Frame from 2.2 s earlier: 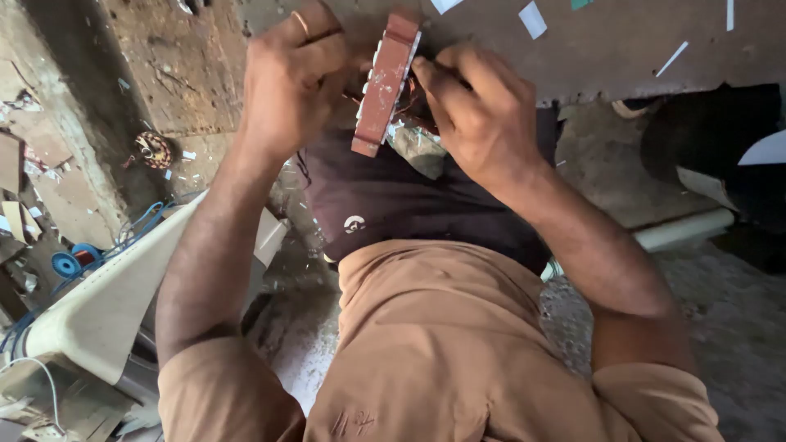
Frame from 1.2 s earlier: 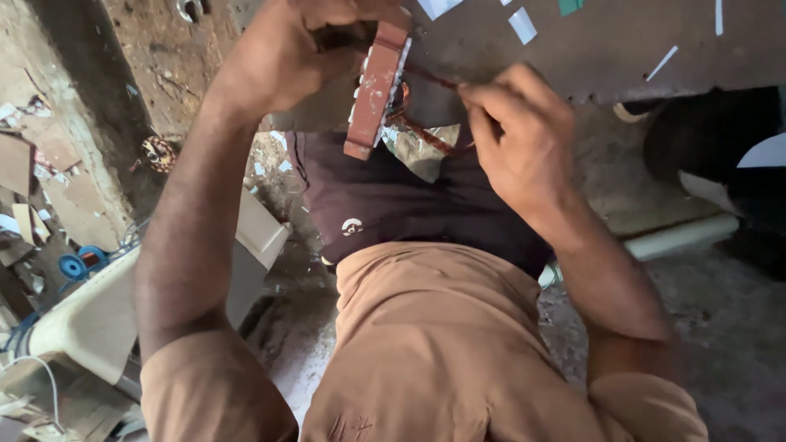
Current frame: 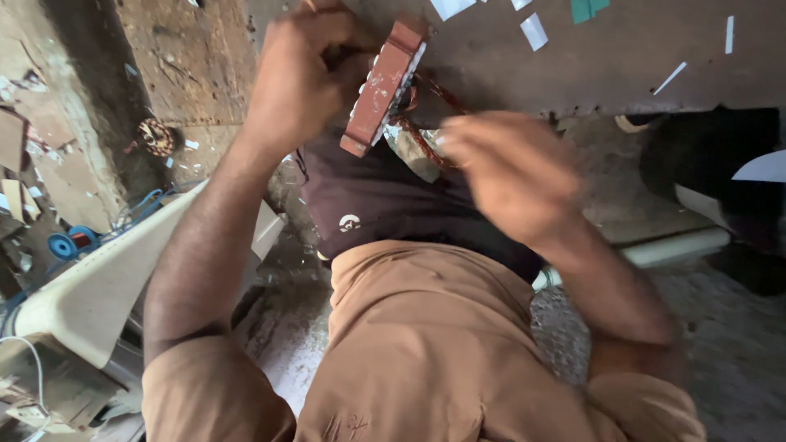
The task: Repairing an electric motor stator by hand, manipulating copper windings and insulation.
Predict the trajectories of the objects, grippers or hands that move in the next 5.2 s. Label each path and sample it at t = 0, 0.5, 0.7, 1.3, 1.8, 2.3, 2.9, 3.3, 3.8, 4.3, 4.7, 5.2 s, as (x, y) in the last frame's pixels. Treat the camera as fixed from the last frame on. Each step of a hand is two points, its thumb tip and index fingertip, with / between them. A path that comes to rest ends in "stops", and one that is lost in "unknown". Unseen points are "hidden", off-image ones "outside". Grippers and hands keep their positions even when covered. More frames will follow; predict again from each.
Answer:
reddish-brown motor stator: (382, 88) (383, 87) (383, 87) (374, 103) (394, 107) (393, 89) (394, 94) (395, 90) (393, 93) (397, 95) (391, 94) (387, 97)
copper wire coil: (430, 120) (447, 119) (449, 117) (437, 64) (404, 136) (414, 113) (428, 82) (428, 84) (405, 80) (383, 76) (420, 91) (419, 91)
left hand: (369, 63)/(370, 45) (398, 70)/(417, 23) (423, 86)/(421, 33) (407, 71)/(388, 15) (408, 94)/(435, 53) (413, 66)/outside (375, 83)/(368, 76) (382, 102)/(398, 98) (364, 96)/(377, 81) (368, 101)/(384, 86) (366, 98)/(377, 81) (362, 95)/(370, 83)
right hand: (456, 145)/(454, 138) (490, 152)/(480, 148) (496, 147)/(481, 145) (491, 115)/(474, 60) (430, 174)/(412, 165) (409, 125)/(408, 112) (416, 120)/(413, 109) (417, 125)/(412, 121) (408, 121)/(412, 113) (410, 126)/(419, 121) (408, 120)/(414, 116) (402, 127)/(411, 109)

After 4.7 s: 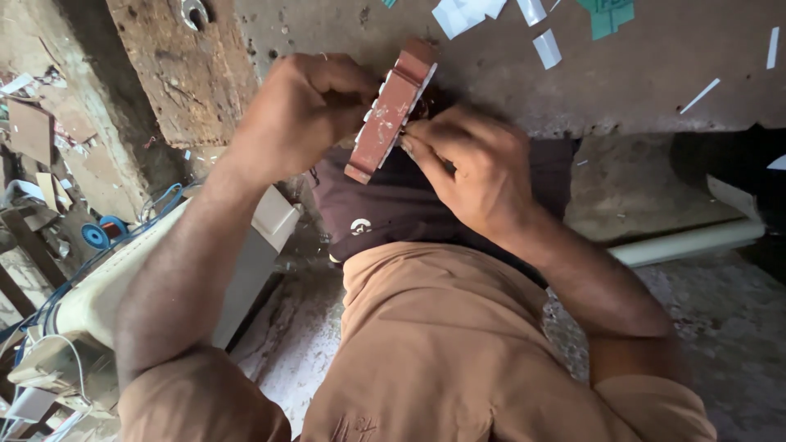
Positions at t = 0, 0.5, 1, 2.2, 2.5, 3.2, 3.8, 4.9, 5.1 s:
reddish-brown motor stator: (391, 112) (387, 114) (379, 119) (374, 108) (395, 118) (391, 115) (386, 111) (401, 107) (400, 107)
copper wire coil: (421, 108) (420, 107) (412, 109) (395, 135) (369, 98) (372, 96) (405, 124) (381, 90) (380, 89)
white insulation paper piece: (547, 49) (547, 49) (547, 49) (547, 49) (547, 49) (547, 49) (519, 44) (406, 143) (403, 144)
left hand: (366, 115)/(376, 98) (362, 111)/(370, 99) (360, 115)/(364, 102) (348, 115)/(356, 96) (362, 130)/(357, 111) (371, 121)/(394, 66) (374, 122)/(388, 77) (383, 116)/(390, 72) (386, 116)/(391, 78)
right hand: (408, 139)/(415, 135) (403, 146)/(411, 128) (400, 150)/(408, 133) (390, 159)/(402, 135) (399, 150)/(416, 134) (405, 149)/(400, 145) (513, 72)/(528, 57) (404, 142)/(406, 129) (408, 141)/(407, 130)

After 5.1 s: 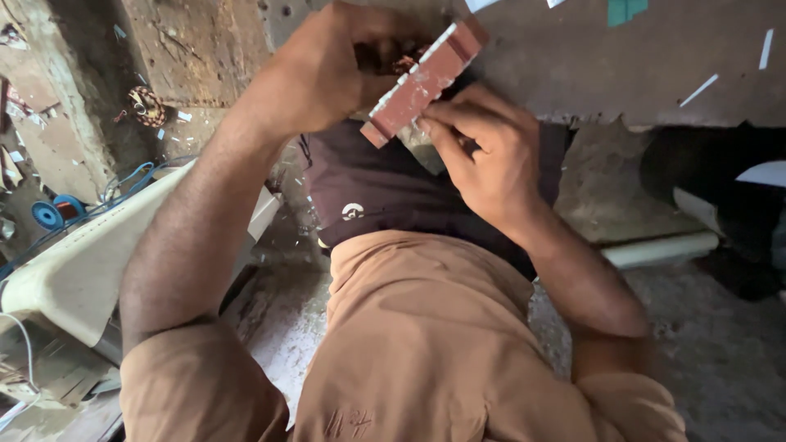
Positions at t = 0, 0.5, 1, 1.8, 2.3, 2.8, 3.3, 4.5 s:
reddish-brown motor stator: (422, 83) (420, 82) (414, 87) (408, 84) (411, 81) (404, 74) (411, 78) (412, 64)
copper wire coil: (404, 63) (405, 61) (401, 63) (434, 95) (433, 97) (429, 85) (436, 80) (441, 89)
left hand: (408, 91)/(417, 52) (399, 77)/(418, 42) (402, 95)/(421, 39) (393, 83)/(414, 38) (398, 73)/(419, 35) (406, 82)/(404, 13) (401, 59)/outside (401, 62)/outside
right hand: (427, 119)/(428, 107) (441, 121)/(426, 110) (421, 123)/(427, 111) (432, 121)/(420, 111) (428, 126)/(416, 111) (430, 117)/(434, 96) (437, 76)/(455, 50) (456, 77)/(458, 43)

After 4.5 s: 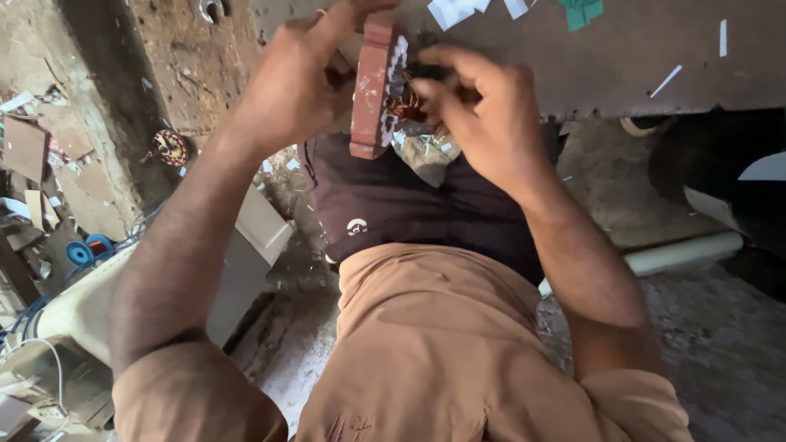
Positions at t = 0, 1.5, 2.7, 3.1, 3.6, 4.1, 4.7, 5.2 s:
left hand: (368, 86)/(381, 6) (362, 74)/(381, 20) (369, 84)/(388, 95) (374, 73)/(388, 89) (373, 68)/(385, 93) (376, 84)/(393, 88) (377, 95)/(361, 73) (373, 105)/(376, 71)
right hand: (421, 94)/(420, 64) (451, 109)/(429, 85) (416, 97)/(426, 78) (400, 88)/(409, 90) (407, 124)/(401, 119) (439, 126)/(407, 102) (422, 102)/(412, 81) (419, 81)/(419, 78)

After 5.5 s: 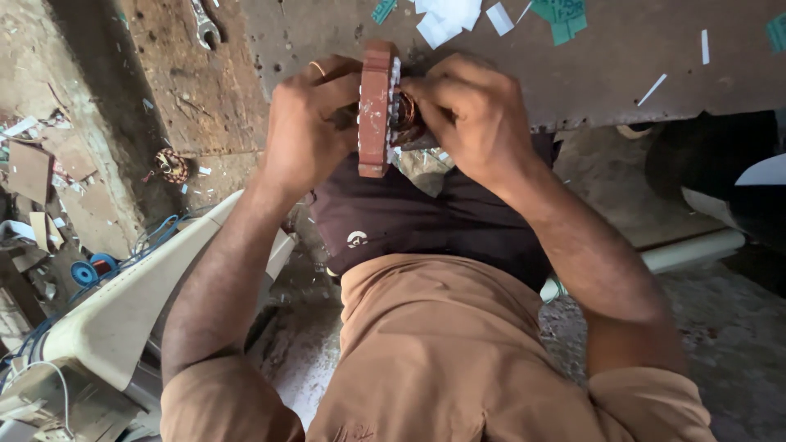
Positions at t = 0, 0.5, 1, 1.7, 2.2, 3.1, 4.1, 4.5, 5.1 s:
left hand: (367, 119)/(376, 84) (371, 103)/(373, 77) (355, 83)/(360, 82) (365, 93)/(382, 42) (346, 77)/(355, 28) (368, 121)/(382, 86) (361, 107)/(371, 83) (361, 90)/(368, 80) (372, 92)/(389, 45)
right hand: (418, 93)/(408, 84) (408, 94)/(411, 72) (394, 111)/(403, 80) (408, 106)/(420, 92) (439, 96)/(418, 72) (404, 122)/(417, 97) (407, 108)/(413, 88) (397, 116)/(404, 87) (405, 109)/(419, 96)

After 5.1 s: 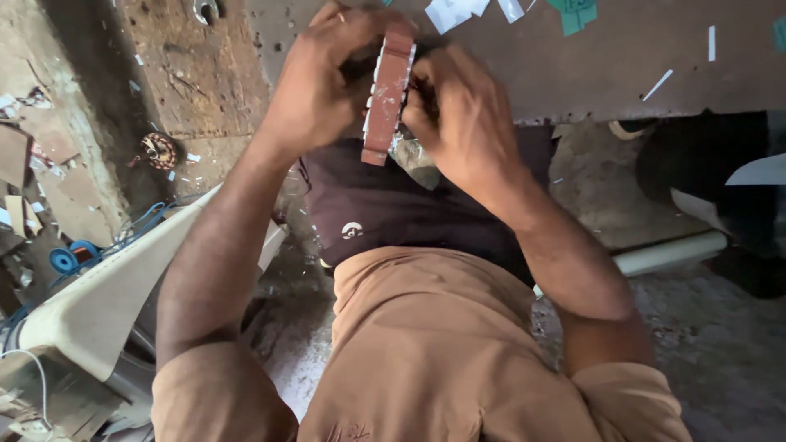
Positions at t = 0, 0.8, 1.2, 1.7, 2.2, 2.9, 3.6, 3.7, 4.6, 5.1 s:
copper wire coil: (413, 96) (410, 95) (410, 95) (412, 96) (410, 103) (415, 104) stops
white insulation paper piece: (511, 10) (498, 0) (470, 120) (434, 97) (411, 75) (415, 73) (408, 80) hidden hidden hidden
left hand: (376, 76)/(396, 27) (384, 79)/(385, 6) (378, 77)/(382, 12) (378, 78)/(382, 11) (386, 72)/(385, 13) (379, 69)/(387, 11) (387, 76)/(386, 25) (385, 78)/(390, 28) (360, 82)/(391, 26) (375, 83)/(392, 16)
right hand: (410, 95)/(426, 82) (499, 49)/(504, 10) (472, 135)/(476, 103) (445, 108)/(456, 93) (418, 85)/(420, 74) (425, 84)/(425, 70) (416, 76)/(428, 72) (421, 86)/(440, 67) (411, 79)/(450, 63) (419, 76)/(435, 55)

